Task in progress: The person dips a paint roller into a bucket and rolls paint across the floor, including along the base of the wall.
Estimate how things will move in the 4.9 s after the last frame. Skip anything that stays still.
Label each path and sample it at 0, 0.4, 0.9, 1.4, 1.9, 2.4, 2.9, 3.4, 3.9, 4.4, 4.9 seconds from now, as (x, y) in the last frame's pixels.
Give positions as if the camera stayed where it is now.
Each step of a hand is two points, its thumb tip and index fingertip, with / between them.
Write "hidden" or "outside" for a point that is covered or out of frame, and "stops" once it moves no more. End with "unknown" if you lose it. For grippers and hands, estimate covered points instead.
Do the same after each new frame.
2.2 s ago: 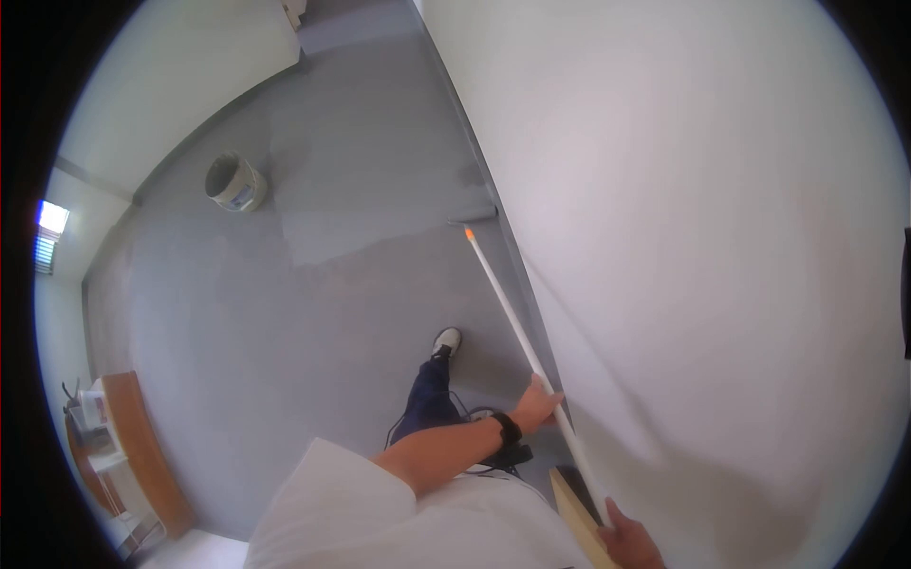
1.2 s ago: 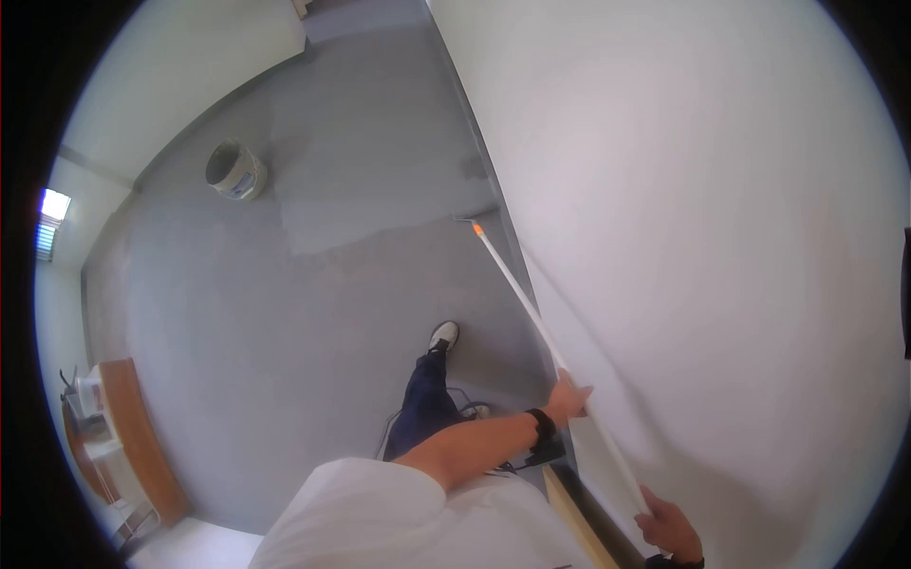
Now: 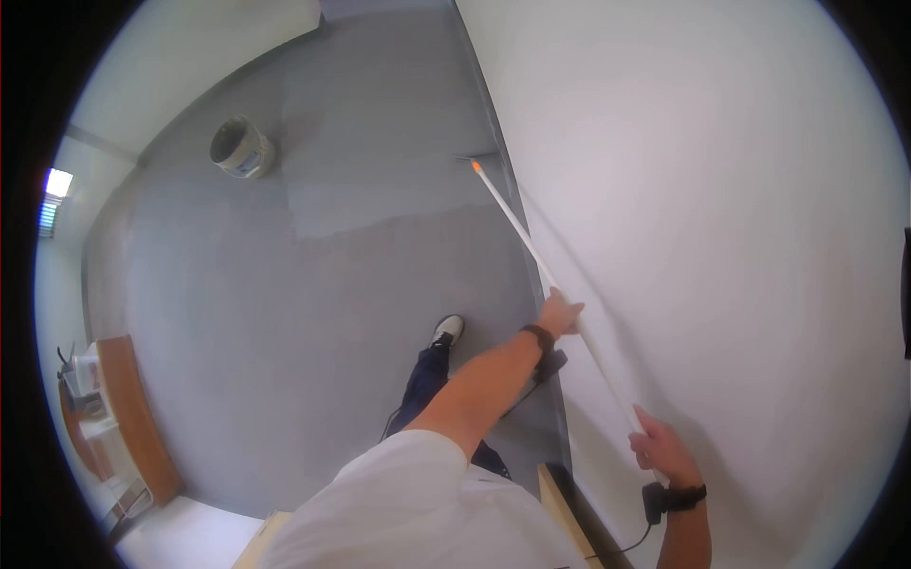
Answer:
paint roller on long white pole: (538, 262) (535, 263) (514, 194) (514, 227) (514, 202) (506, 214) (468, 100) (512, 69) (491, 51) (497, 163) (505, 220)
left hand: (583, 304)/(556, 290) (585, 334)/(564, 318) (558, 241)/(534, 233) (560, 290)/(542, 281) (557, 253)/(541, 248) (557, 273)/(531, 267) (345, 209)/(347, 224) (320, 244)/(317, 257) (295, 271)/(295, 283) (294, 299)/(291, 303) (319, 302)/(317, 303)
right hand: (636, 439)/(636, 411) (637, 486)/(635, 455) (611, 341)/(611, 322) (612, 427)/(615, 403) (607, 375)/(607, 351) (610, 417)/(612, 392) (562, 206)/(563, 202) (585, 145)/(580, 150) (526, 106)/(527, 109) (547, 270)/(553, 253) (571, 369)/(570, 350)

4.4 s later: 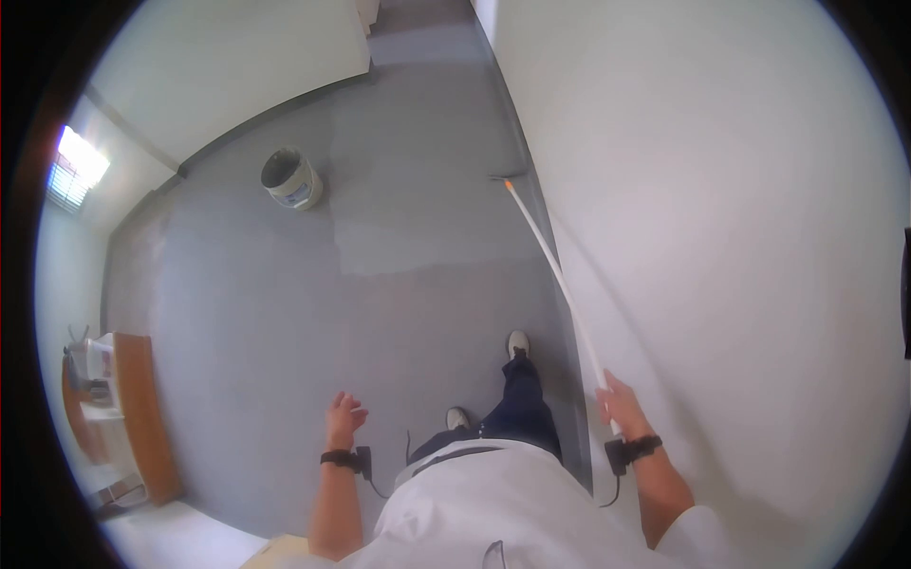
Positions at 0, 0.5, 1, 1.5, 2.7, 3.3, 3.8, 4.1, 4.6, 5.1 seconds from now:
paint roller on long white pole: (559, 279) (562, 334) (564, 300) (554, 292) (521, 332) (507, 308) (506, 347) (521, 377) (527, 407) (499, 513)
left hand: (349, 396)/(344, 393) (373, 397)/(368, 392) (378, 400)/(372, 398) (369, 430)/(363, 426) (342, 421)/(339, 416) (346, 416)/(342, 413) (373, 469)/(367, 463) (383, 505)/(377, 497) (398, 534)/(392, 527) (439, 549)/(428, 526)
right hand: (601, 393)/(606, 371) (612, 477)/(612, 457) (622, 440)/(623, 416) (614, 416)/(618, 390) (562, 495)/(567, 467) (558, 453)/(563, 428) (544, 429)/(547, 411) (548, 434)/(547, 423) (556, 468)/(554, 455) (532, 560)/(527, 553)

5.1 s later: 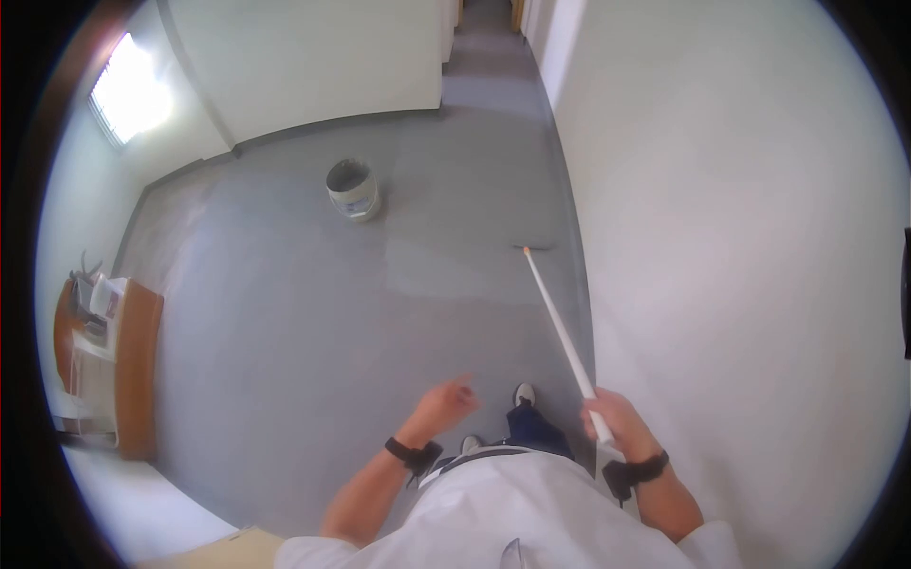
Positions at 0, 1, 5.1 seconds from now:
paint roller on long white pole: (559, 327) (512, 282) hidden
left hand: (476, 406)/(470, 378) (469, 430)/(470, 401) unknown
right hand: (588, 403)/(580, 400) (487, 332)/(481, 325) unknown

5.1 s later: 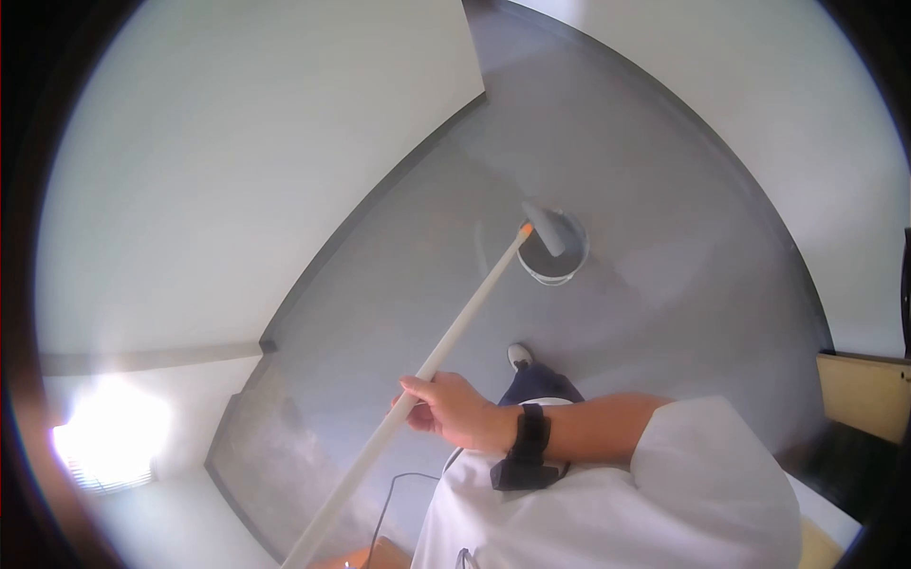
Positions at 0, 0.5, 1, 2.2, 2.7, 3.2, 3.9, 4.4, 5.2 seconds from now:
paint roller on long white pole: hidden hidden (399, 318) hidden hidden (204, 228) (226, 225) (226, 225) (209, 263)

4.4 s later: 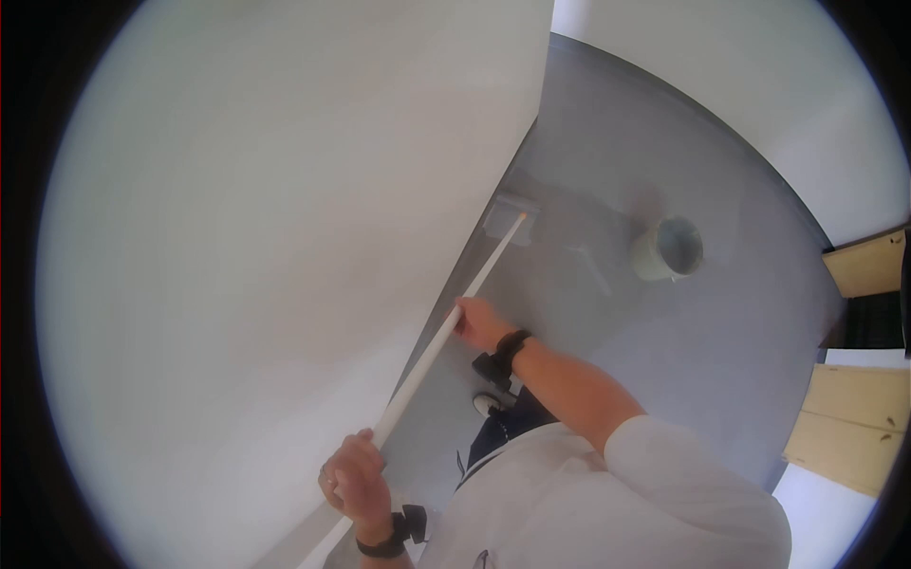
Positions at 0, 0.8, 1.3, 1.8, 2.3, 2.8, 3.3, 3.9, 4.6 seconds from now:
paint roller on long white pole: (460, 310) (426, 391) (421, 386) (415, 378) (446, 298) (434, 351) (400, 446) (392, 449) (372, 537)
left hand: (343, 461)/(356, 481) (357, 527)/(373, 534) outside (283, 514)/(304, 533) (335, 383)/(356, 407) (326, 485)/(349, 501) outside outside outside
right hand: (455, 297)/(453, 304) (433, 341)/(434, 343) (423, 360)/(422, 370) (424, 345)/(419, 355) (447, 278)/(443, 286) (441, 318)/(440, 324) (400, 425)/(402, 433) (394, 428)/(397, 431) (388, 468)/(391, 478)

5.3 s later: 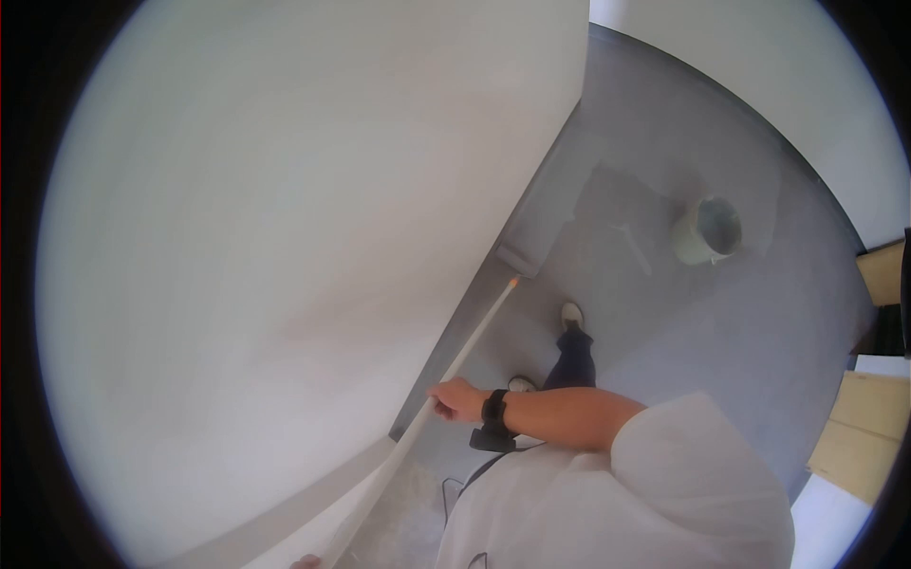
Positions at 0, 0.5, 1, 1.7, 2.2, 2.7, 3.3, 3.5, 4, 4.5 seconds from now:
paint roller on long white pole: (436, 395) (432, 403) (431, 418) (406, 483) (408, 494) (591, 17) outside outside outside outside
left hand: (305, 568)/(314, 568) (304, 552)/(316, 559) (327, 554)/(345, 555) outside outside unknown
right hand: (428, 390)/(433, 395) (434, 377)/(437, 385) (443, 369)/(442, 382) (422, 420)/(427, 431) (428, 408)/(433, 421) (564, 98)/(571, 105) outside outside outside outside

